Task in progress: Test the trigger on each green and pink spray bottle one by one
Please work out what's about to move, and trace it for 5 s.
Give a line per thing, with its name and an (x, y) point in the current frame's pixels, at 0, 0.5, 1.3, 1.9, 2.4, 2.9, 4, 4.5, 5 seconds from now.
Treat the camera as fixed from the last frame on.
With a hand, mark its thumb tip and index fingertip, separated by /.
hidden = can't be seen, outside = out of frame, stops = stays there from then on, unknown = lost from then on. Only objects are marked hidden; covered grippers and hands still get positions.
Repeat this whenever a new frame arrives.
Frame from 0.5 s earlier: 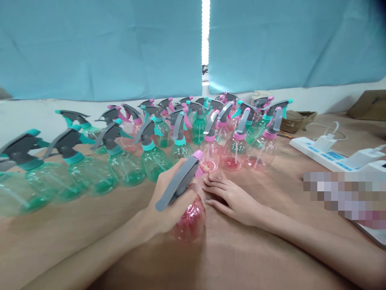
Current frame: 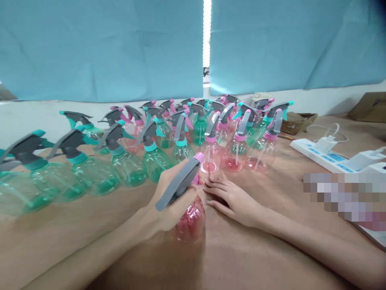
pink spray bottle: hidden hidden (190, 206) (190, 205) (228, 217) (304, 161) (289, 147) stops
right hand: (210, 204)/(202, 192) (210, 204)/(203, 191) (200, 238)/(200, 186) (173, 241)/(188, 184) (216, 253)/(221, 200) (301, 181)/(305, 156) (300, 154)/(322, 127) (252, 212)/(249, 185) (176, 236)/(176, 201)

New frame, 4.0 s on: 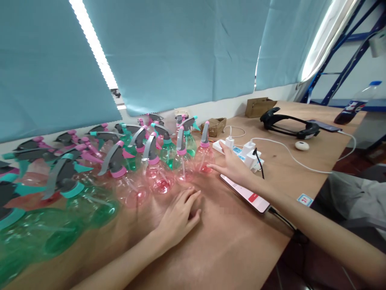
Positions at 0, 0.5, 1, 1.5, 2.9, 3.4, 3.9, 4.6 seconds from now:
green spray bottle: hidden hidden hidden hidden hidden outside outside (96, 278)
left hand: (196, 210)/(201, 195) (167, 236)/(171, 216) outside unknown
right hand: (209, 165)/(217, 140) (181, 242)/(180, 209) outside/(87, 281) outside unknown

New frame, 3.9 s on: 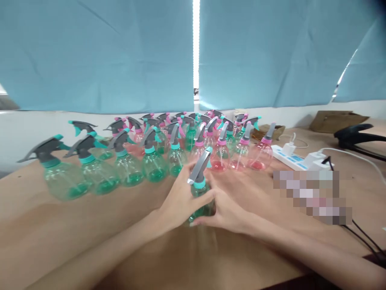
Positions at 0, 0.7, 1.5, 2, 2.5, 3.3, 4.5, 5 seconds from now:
green spray bottle: (200, 196) (194, 186) (189, 181) stops
left hand: (213, 190)/(204, 165) (206, 171)/(206, 161) (197, 168)/(202, 158) (197, 167)/(203, 159) (199, 165)/(200, 164) (197, 167)/(199, 167) (195, 168)/(194, 170) (196, 169)/(190, 167)
right hand: (192, 225)/(191, 178) (212, 207)/(203, 181) (210, 198)/(203, 184) stops

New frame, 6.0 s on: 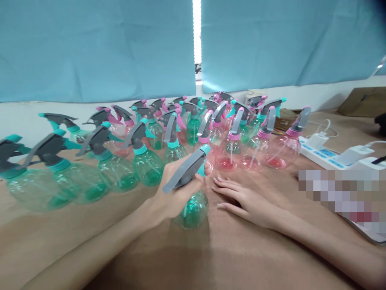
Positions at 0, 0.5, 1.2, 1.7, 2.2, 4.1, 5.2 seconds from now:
left hand: (199, 179)/(199, 183) (201, 180)/(202, 177) (201, 180)/(200, 177) (201, 177)/(201, 177) (200, 176)/(203, 172) unknown

